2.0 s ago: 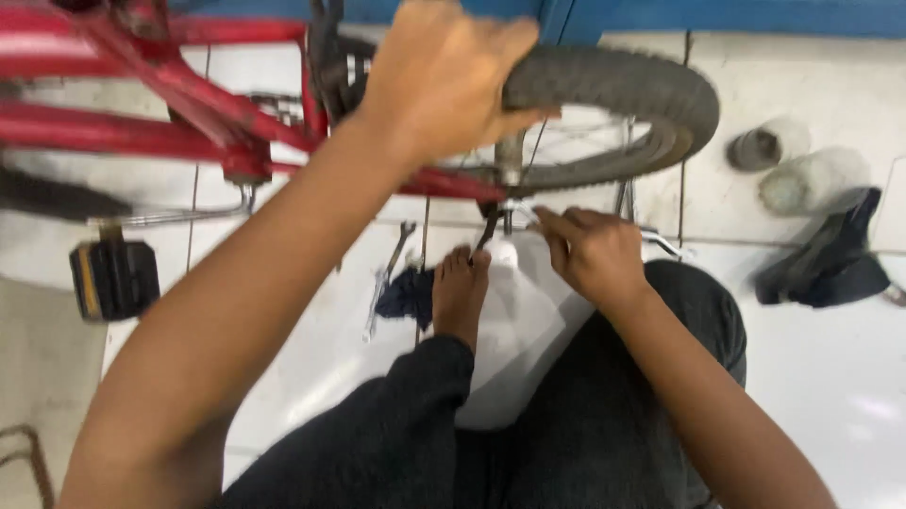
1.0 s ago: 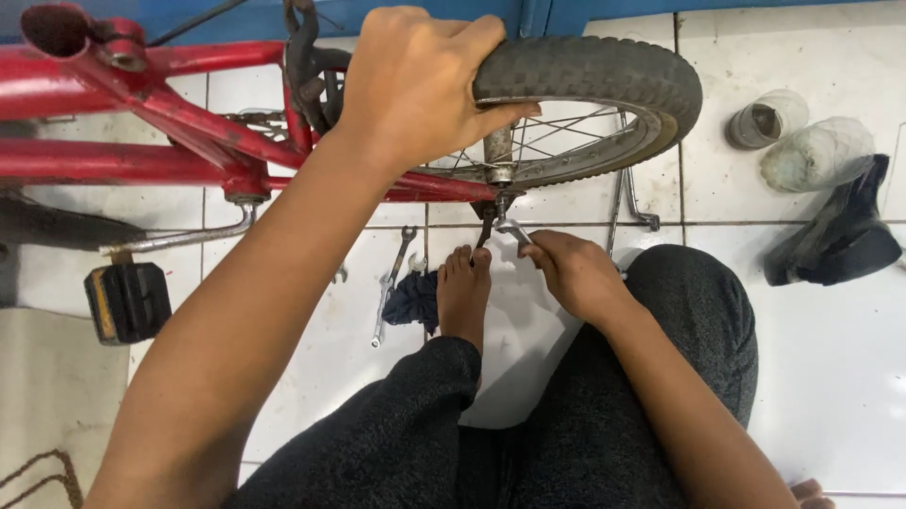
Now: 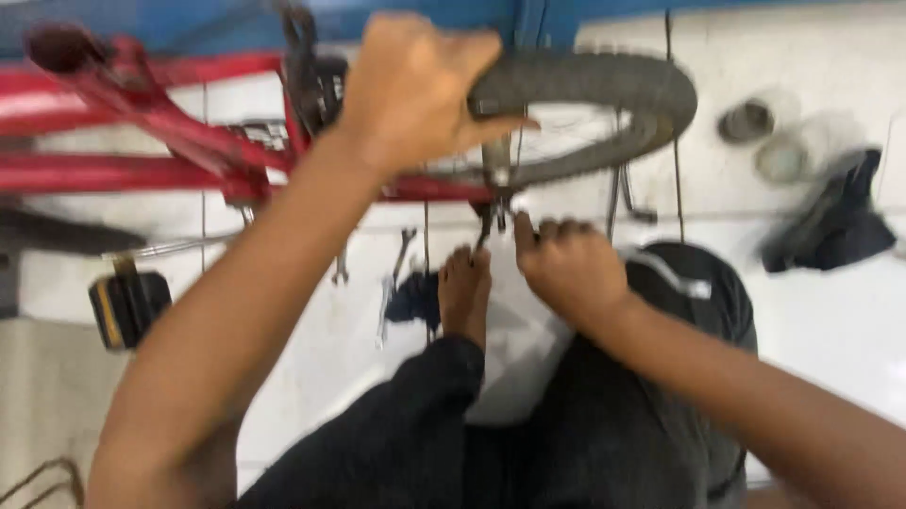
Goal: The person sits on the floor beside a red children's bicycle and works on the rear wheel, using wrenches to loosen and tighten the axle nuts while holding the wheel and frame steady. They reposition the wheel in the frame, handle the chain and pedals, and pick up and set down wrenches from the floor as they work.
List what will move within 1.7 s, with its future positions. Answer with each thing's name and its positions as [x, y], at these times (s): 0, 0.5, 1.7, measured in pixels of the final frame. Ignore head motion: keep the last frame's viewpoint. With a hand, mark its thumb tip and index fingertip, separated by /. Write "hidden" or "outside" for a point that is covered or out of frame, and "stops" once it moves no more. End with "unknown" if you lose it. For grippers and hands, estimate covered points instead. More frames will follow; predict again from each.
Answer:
red children's bicycle: [300, 156] [315, 168] [310, 165]
long silver offset ring wrench: [602, 252] [571, 236] [590, 263]
left hand: [528, 127]/[484, 70] [544, 141]/[486, 73] [557, 130]/[484, 59]
right hand: [542, 246]/[534, 210] [515, 242]/[524, 250] [525, 233]/[531, 223]

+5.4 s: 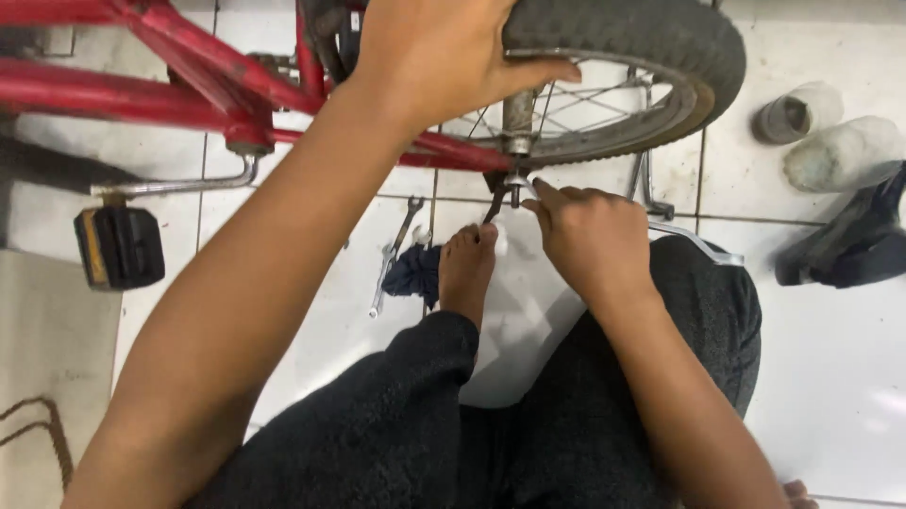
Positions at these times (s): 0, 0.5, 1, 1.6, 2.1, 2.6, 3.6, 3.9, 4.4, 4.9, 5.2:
long silver offset ring wrench: [626, 221] [621, 196] [627, 177] [569, 203] [591, 201] [603, 199] [575, 206] [603, 207] [597, 195] [559, 205] [565, 203]
right hand: [537, 204]/[545, 186] [551, 193]/[549, 176] [544, 175]/[542, 167] [529, 197]/[523, 190] [532, 193]/[548, 209] [532, 181]/[544, 185] [532, 191]/[537, 206] [534, 184]/[543, 195] [528, 180]/[546, 197] [527, 187]/[522, 205] [527, 189]/[523, 200]

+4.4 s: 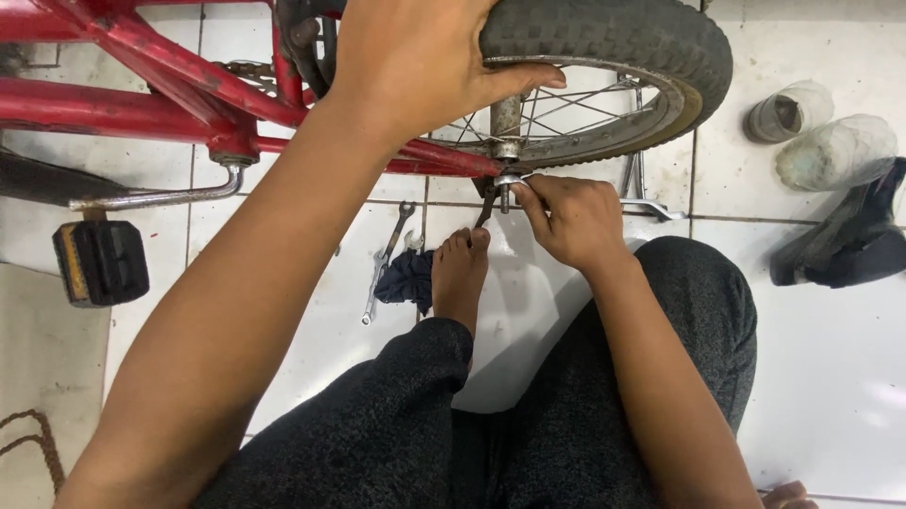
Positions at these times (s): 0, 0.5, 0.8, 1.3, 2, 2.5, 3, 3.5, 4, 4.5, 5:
long silver offset ring wrench: [589, 198] [552, 208] [557, 205] [590, 203] [586, 190] [542, 202] [595, 206] [606, 192] [567, 200] [620, 204] [604, 197]
left hand: [557, 74]/[491, 1] [553, 71]/outside [554, 73]/outside [551, 71]/outside [554, 69]/outside unknown
right hand: [520, 183]/[538, 200] [520, 190]/[516, 208] [519, 192]/[516, 203] [522, 191]/[536, 203] [518, 184]/[529, 189] [513, 190]/[506, 207] [523, 196]/[534, 201] [522, 193]/[532, 201] [521, 197]/[522, 200] [523, 187]/[532, 197] [518, 188]/[531, 197]

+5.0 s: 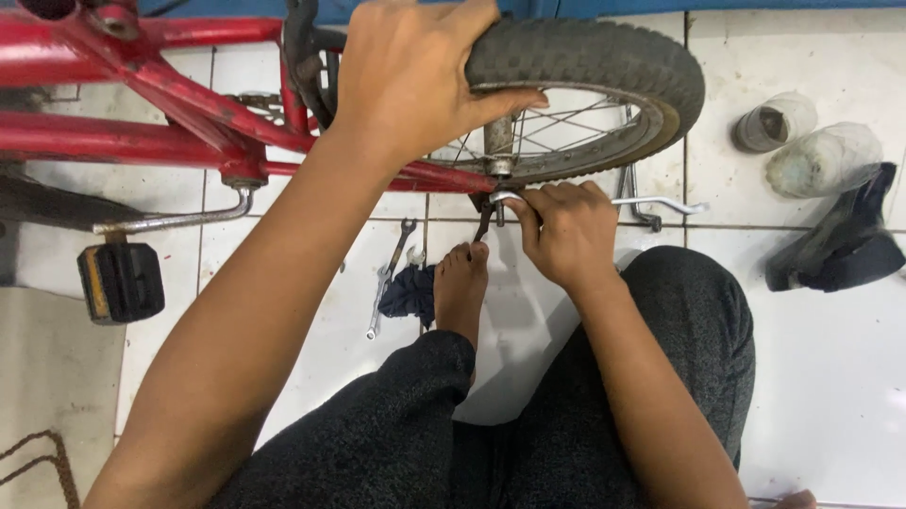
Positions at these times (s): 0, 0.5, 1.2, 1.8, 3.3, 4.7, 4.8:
long silver offset ring wrench: [597, 201] [551, 217] [595, 206] [595, 201] [578, 253] [606, 208] [602, 210]
left hand: [537, 92]/[493, 21] [542, 93]/[479, 40] [541, 88]/[474, 19] [557, 92]/[462, 52] [549, 91]/[483, 6] [527, 106]/[475, 36] unknown
right hand: [515, 195]/[529, 202] [518, 203]/[518, 225] [538, 196]/[534, 137] [547, 172]/[559, 111] [513, 241]/[517, 230] [517, 208]/[538, 211] [517, 208]/[535, 211]

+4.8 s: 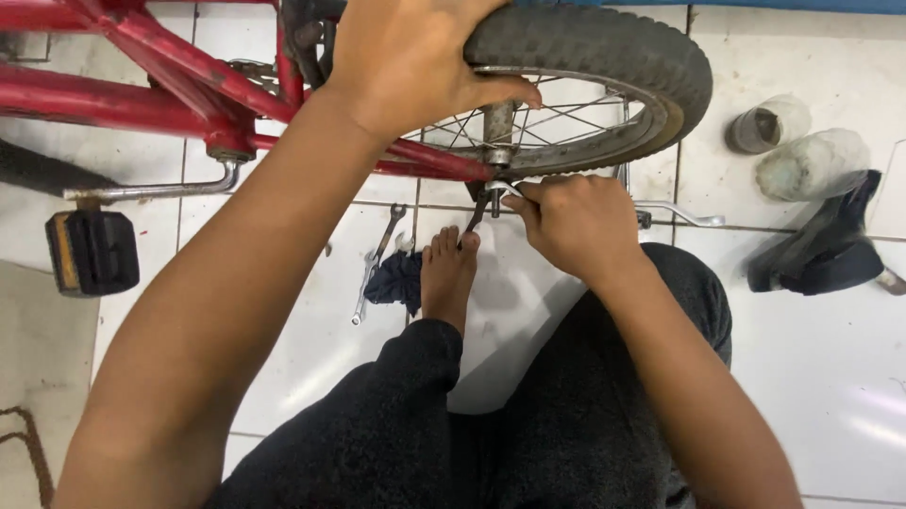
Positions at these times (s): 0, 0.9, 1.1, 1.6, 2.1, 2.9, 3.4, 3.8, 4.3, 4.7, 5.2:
long silver offset ring wrench: [604, 202] [579, 226] [577, 227] [595, 186] [592, 239] [600, 193] [552, 212] [579, 220] [602, 212] [604, 189] [604, 202]
right hand: [519, 197]/[536, 201] [515, 208]/[522, 197] [518, 208]/[524, 197] [525, 195]/[537, 194] [523, 220]/[539, 226] [513, 195]/[531, 200] [511, 206]/[513, 211] [519, 217]/[533, 226] [515, 200]/[537, 201] [514, 193]/[536, 192] [510, 189]/[537, 198]

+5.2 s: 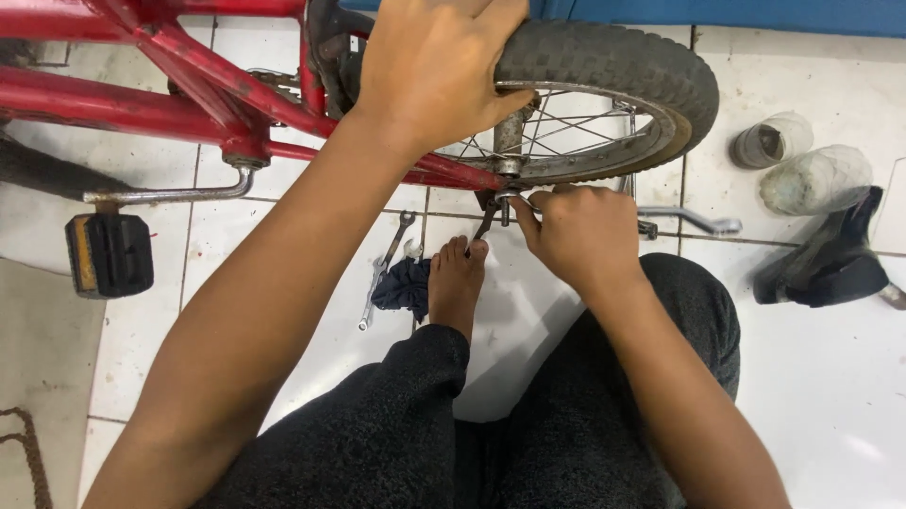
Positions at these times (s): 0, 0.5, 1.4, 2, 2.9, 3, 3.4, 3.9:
red children's bicycle: [320, 126] [326, 124] [320, 124] [345, 126] [393, 104] [385, 96] [420, 74] [386, 87]
long silver offset ring wrench: [617, 209] [623, 199] [569, 239] [564, 246] [573, 253] stops
left hand: [525, 82]/[522, 9] [530, 84]/[518, 21] [523, 82]/[514, 22] [507, 78]/[507, 26] [468, 83]/[464, 40] [463, 90]/[456, 38] [433, 120]/[429, 40] [392, 139]/[382, 58]
right hand: [524, 194]/[550, 204] [524, 197]/[550, 203] [523, 235]/[524, 249] [547, 218]/[544, 236] [568, 240]/[589, 207] [572, 236]/[588, 213] [583, 222]/[595, 206] [583, 225]/[597, 203]

